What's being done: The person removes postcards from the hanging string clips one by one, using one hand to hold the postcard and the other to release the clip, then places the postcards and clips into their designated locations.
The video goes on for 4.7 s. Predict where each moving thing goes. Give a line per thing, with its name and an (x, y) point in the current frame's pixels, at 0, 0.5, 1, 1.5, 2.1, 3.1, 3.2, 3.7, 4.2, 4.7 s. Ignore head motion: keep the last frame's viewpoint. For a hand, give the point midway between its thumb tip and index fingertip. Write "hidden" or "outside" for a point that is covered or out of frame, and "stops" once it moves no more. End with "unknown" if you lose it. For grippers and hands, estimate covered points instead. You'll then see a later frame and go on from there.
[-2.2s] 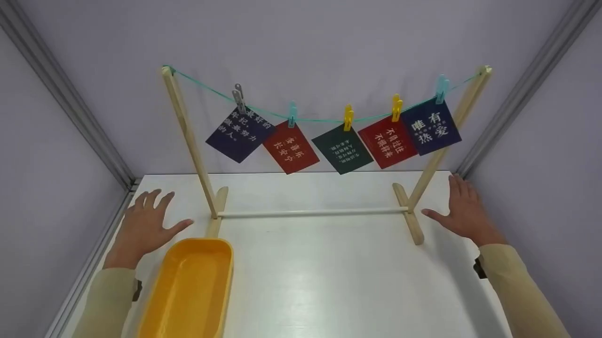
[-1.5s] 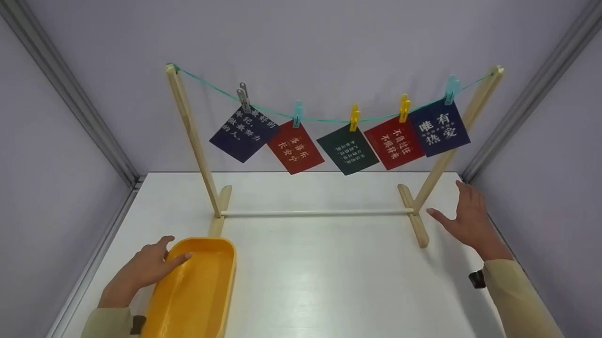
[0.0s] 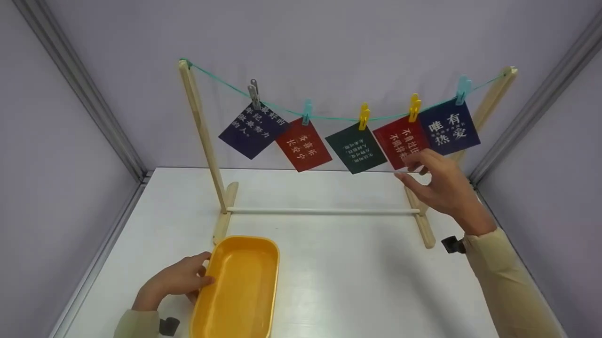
yellow plastic tray: (237, 289) (254, 290) (270, 288) stops
left hand: (220, 268) (234, 266) (250, 265) (248, 262) (237, 231) (233, 124) (235, 120) (240, 104) (249, 86) (254, 83)
right hand: (402, 170) (388, 158) (370, 147) (358, 138) (340, 125) (296, 162) (293, 164) (283, 169) (268, 174) (258, 162)

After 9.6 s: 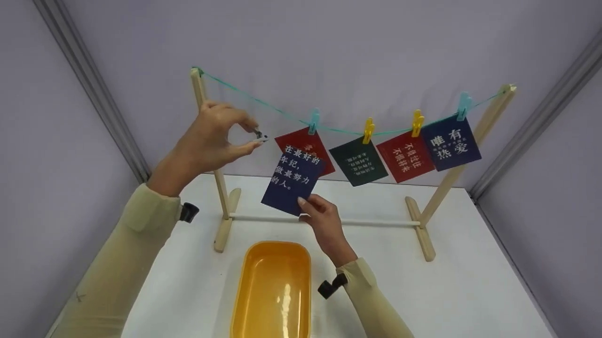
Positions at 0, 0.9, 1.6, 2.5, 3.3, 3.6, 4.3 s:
navy postcard with four lines of white text: (293, 181) (308, 212) (326, 241) (341, 266) (345, 283) (344, 284) (344, 288)
gray clothespin: (261, 137) (261, 201) (271, 229) (279, 260) (281, 268) (282, 272) (285, 277)
left hand: (259, 137) (261, 200) (272, 229) (281, 258) (287, 265) (286, 271) (280, 273)
right hand: (298, 197) (314, 227) (332, 254) (348, 281) (355, 291) stops

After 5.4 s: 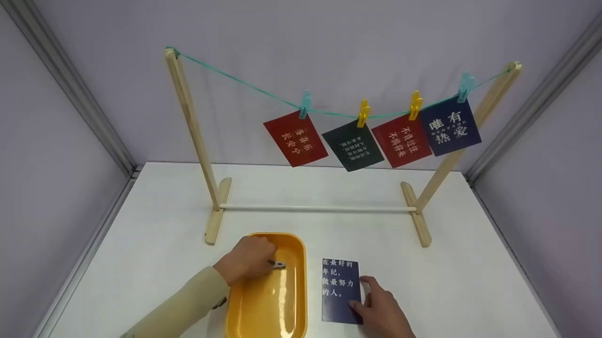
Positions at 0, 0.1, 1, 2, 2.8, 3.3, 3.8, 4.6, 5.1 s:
left hand: (268, 258) (268, 258) (275, 239) (272, 202) (272, 171) (278, 156) (283, 143) (289, 129) (290, 115)
right hand: (356, 288) (356, 285) (347, 276) (337, 251) (330, 239) (324, 235) (320, 228) (312, 217) (304, 205)

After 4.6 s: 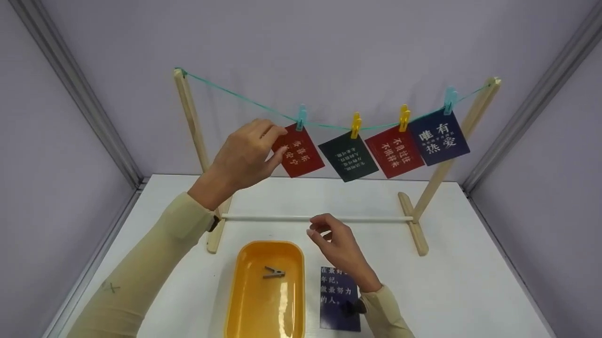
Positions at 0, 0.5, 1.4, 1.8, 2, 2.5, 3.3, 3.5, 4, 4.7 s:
left hand: (286, 141) (287, 128) (292, 114) (296, 110) (300, 112) (309, 110) (308, 115) stops
right hand: (309, 225) (302, 213) (300, 202) (303, 194) (306, 192) (306, 184) (301, 169) (302, 167) (294, 163) (310, 164)

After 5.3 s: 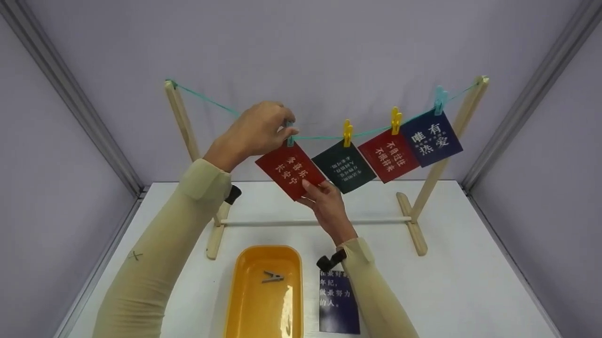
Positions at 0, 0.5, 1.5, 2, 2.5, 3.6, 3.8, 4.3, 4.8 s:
red postcard with six characters: (291, 170) (294, 166) (297, 170) (301, 181) (310, 191) (320, 214) (321, 222) (333, 246) (334, 266)
light blue clothespin: (291, 135) (291, 134) (289, 120) (291, 125) (280, 145) (272, 194) (274, 204) (274, 233) (275, 263)
left hand: (297, 128) (295, 126) (291, 113) (290, 120) (283, 146) (274, 195) (274, 204) (271, 233) (270, 262)
right hand: (305, 176) (309, 176) (312, 178) (315, 187) (324, 195) (335, 221) (335, 230) (347, 250) (350, 267)

